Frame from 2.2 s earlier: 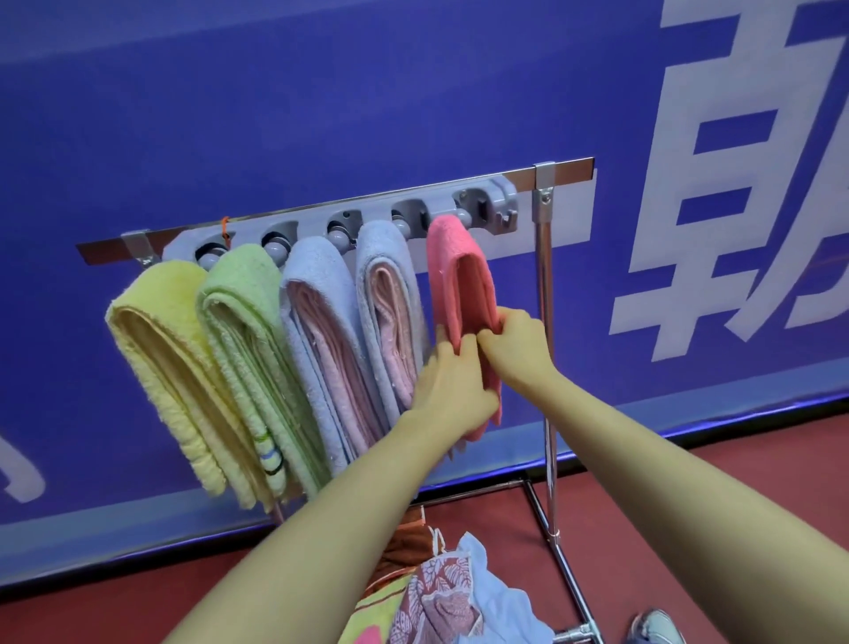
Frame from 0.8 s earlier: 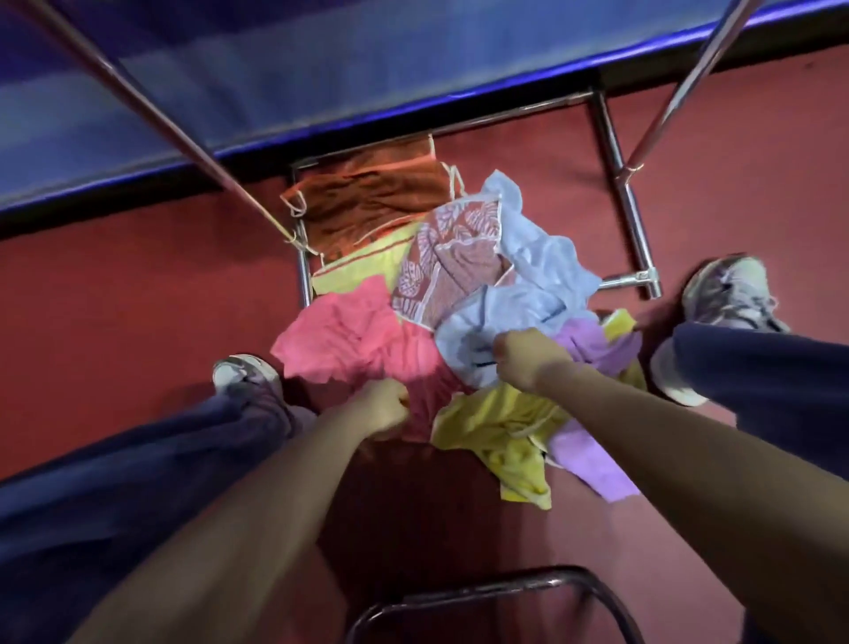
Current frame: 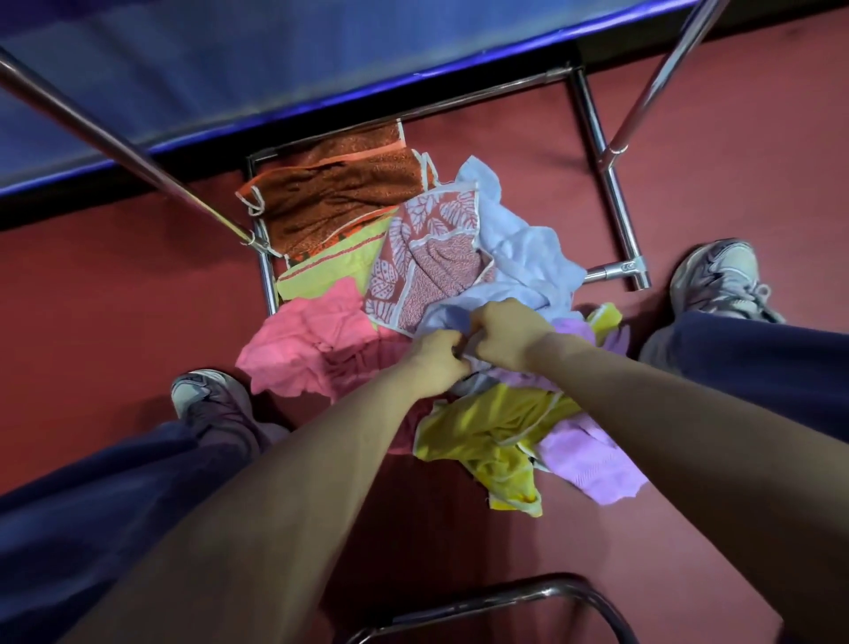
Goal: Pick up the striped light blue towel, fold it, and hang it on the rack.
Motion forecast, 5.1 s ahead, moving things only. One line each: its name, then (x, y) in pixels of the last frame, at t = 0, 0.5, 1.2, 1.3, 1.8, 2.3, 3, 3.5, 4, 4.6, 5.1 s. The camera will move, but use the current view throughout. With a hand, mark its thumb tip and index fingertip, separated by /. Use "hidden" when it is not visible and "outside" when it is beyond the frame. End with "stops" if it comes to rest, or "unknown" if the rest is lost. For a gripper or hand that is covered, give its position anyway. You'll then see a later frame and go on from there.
striped light blue towel: (478, 319) (498, 311) hidden hidden outside (557, 418) (442, 407) (429, 400) (421, 402) (416, 418) (428, 405)
left hand: (468, 366)/(459, 366) (453, 317)/(417, 350) unknown
right hand: (468, 344)/(473, 342) (534, 195)/(548, 203) unknown

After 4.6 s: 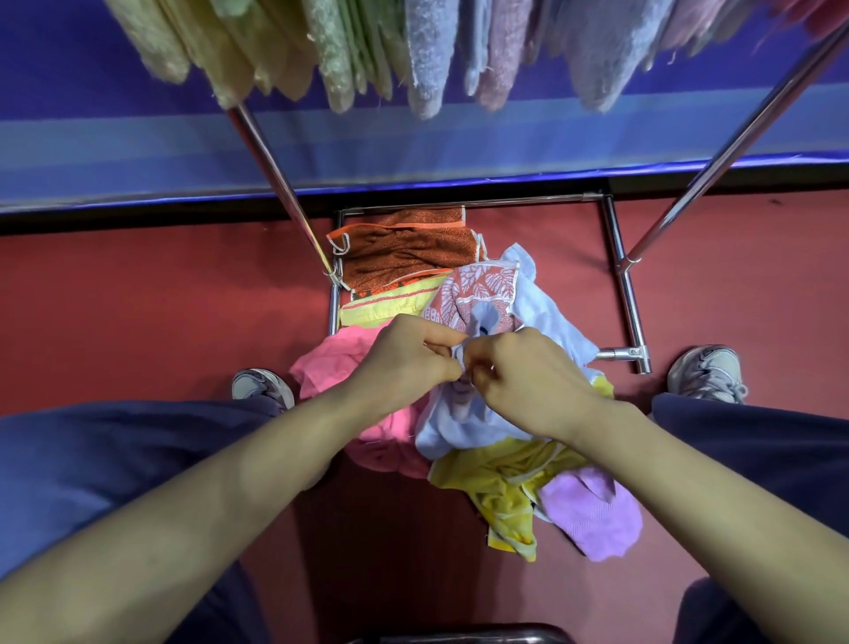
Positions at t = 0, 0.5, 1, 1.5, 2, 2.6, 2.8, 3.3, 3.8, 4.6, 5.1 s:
striped light blue towel: (464, 418) (473, 413) (478, 409) (475, 409) (494, 411) (488, 397) (497, 386) (507, 386) (512, 387) (514, 393) (488, 417)
left hand: (461, 375)/(485, 348) (441, 366)/(456, 365) (443, 357)/(460, 359) (448, 364)/(470, 366) (444, 377)/(467, 377) (429, 339)/(451, 350) (422, 335)/(438, 343) (425, 366)/(496, 303) (430, 384)/(499, 345) (435, 387)/(487, 355) (461, 383)/(466, 343)
right hand: (471, 373)/(469, 378) (485, 373)/(485, 372) (493, 379)/(486, 358) (490, 414)/(464, 374) (511, 379)/(523, 372) (516, 369)/(543, 373) (535, 327)/(553, 339) (549, 311)/(563, 312) (551, 311)/(562, 303) (543, 312)/(553, 309) (474, 380)/(476, 374)

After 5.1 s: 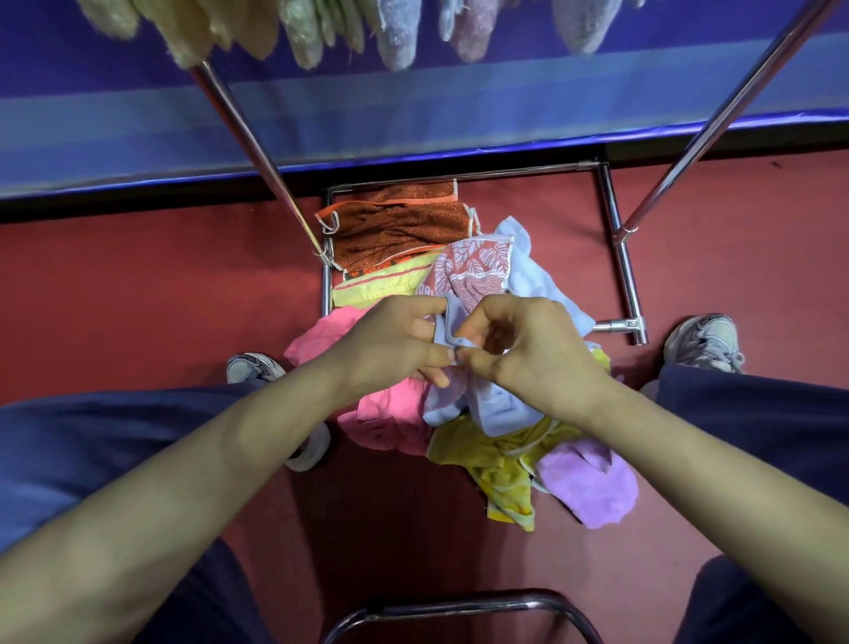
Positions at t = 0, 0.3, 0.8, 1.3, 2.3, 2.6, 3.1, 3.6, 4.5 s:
striped light blue towel: (480, 392) (479, 394) (477, 395) (476, 391) (512, 383) hidden hidden hidden (709, 617)
left hand: (452, 358)/(456, 318) (452, 356)/(443, 307) (417, 362)/(456, 334) (414, 333)/(462, 342) (475, 276)/(478, 198) unknown
right hand: (464, 355)/(466, 348) (463, 349)/(469, 342) (456, 363)/(467, 343) (466, 338)/(476, 328) (591, 252)/(600, 213) unknown

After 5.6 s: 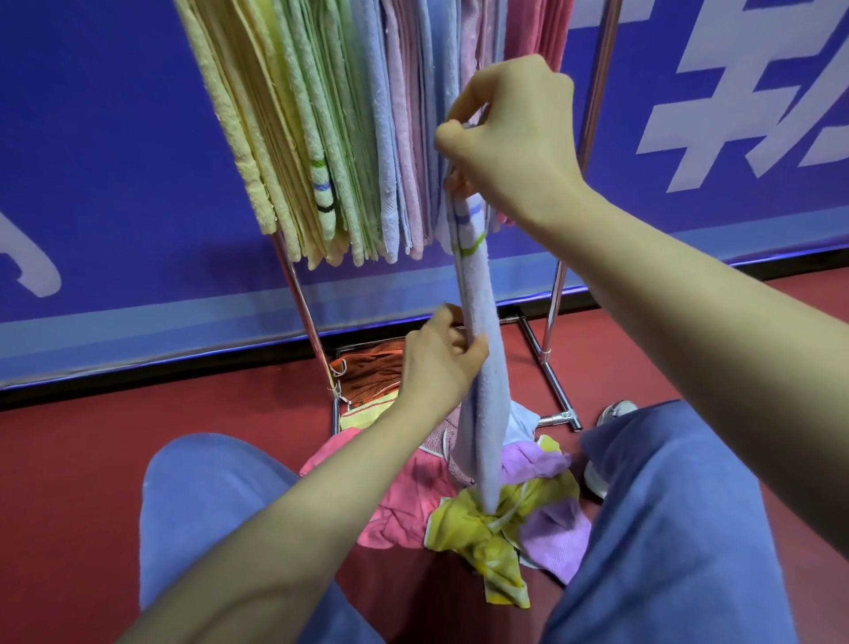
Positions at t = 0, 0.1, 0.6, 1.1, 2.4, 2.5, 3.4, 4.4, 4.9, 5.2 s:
striped light blue towel: (483, 332) (476, 333) (449, 359) (435, 359) (412, 317) (410, 317) (406, 321) (430, 329) (446, 324) (457, 316)
left hand: (484, 336)/(466, 332) (482, 343)/(464, 365) (423, 339)/(430, 340) (405, 333)/(416, 336) (422, 336)/(418, 319) (422, 333)/(416, 319) (419, 335)/(406, 329) (421, 344)/(427, 340) (442, 334)/(434, 322) (452, 287)/(445, 274)
right hand: (463, 136)/(450, 145) (437, 131)/(426, 139) (450, 295)/(459, 311) (445, 343)/(442, 352) (427, 333)/(446, 340) (431, 330)/(446, 338) (438, 341)/(448, 339) (440, 330)/(450, 320) (444, 324)/(454, 315) (456, 282)/(470, 274)

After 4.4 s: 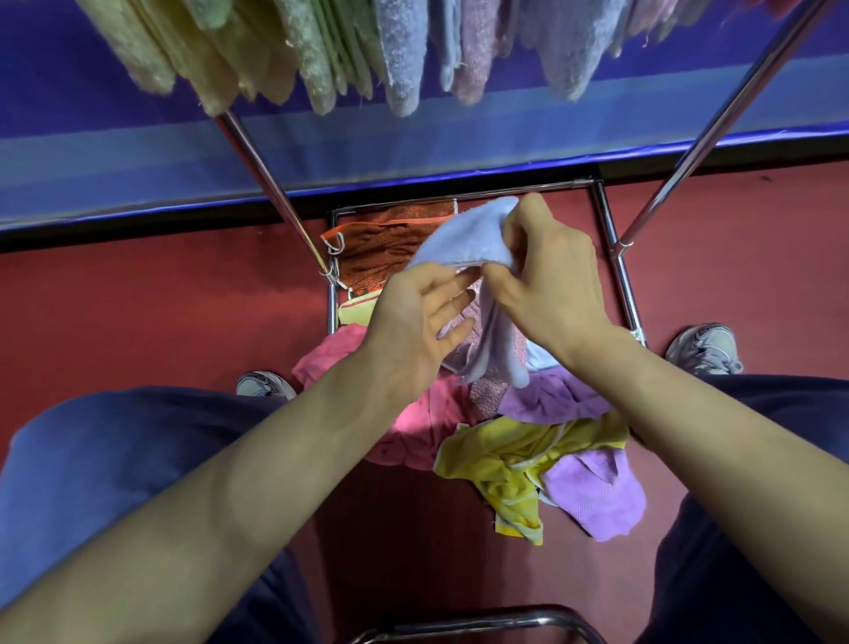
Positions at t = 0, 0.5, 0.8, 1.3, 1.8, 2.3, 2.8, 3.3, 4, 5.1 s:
striped light blue towel: (475, 252) (508, 253) (532, 249) (616, 195) (683, 195) hidden hidden hidden hidden hidden
left hand: (455, 277)/(467, 270) (503, 279)/(488, 255) (559, 203)/(550, 170) unknown
right hand: (496, 261)/(518, 242) (512, 270)/(536, 247) (583, 205)/(634, 181) unknown

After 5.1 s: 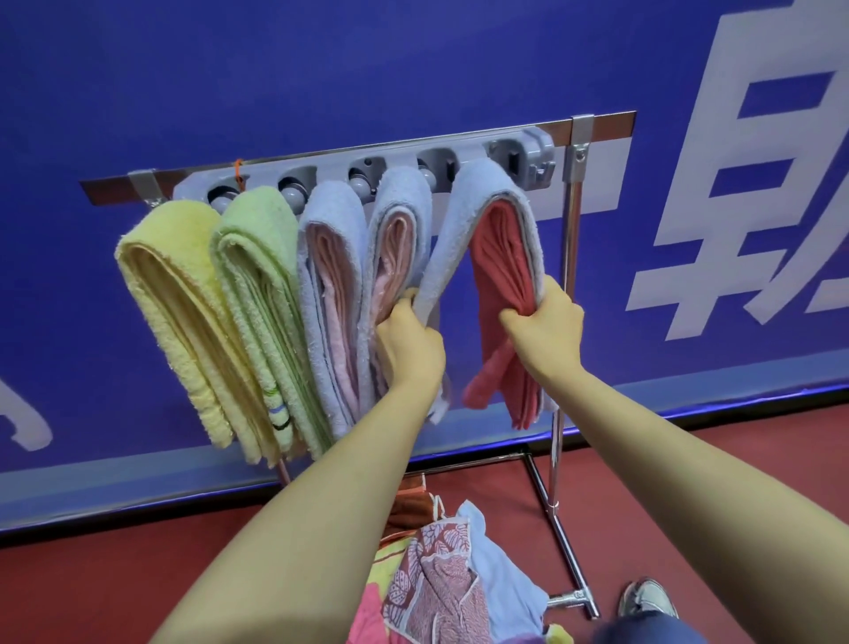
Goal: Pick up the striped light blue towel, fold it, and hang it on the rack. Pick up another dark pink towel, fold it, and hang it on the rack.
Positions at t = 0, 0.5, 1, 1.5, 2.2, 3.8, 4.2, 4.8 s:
dark pink towel: (503, 292) (422, 516) stops
striped light blue towel: (478, 199) (484, 203) (459, 344) stops
dark pink towel: (367, 617) (367, 617) (367, 617) (367, 617) (363, 581) (456, 550) outside (423, 605)
left hand: (415, 335)/(418, 293) (474, 363)/(472, 346) (459, 624)/(473, 627) outside outside (314, 535)/(284, 540) (318, 552)/(294, 559) (276, 481)/(256, 511)
right hand: (512, 313)/(520, 304) (489, 356)/(481, 312) (495, 600)/(496, 575) outside outside (534, 436)/(547, 440) (549, 459)/(546, 467) (533, 430)/(534, 434)

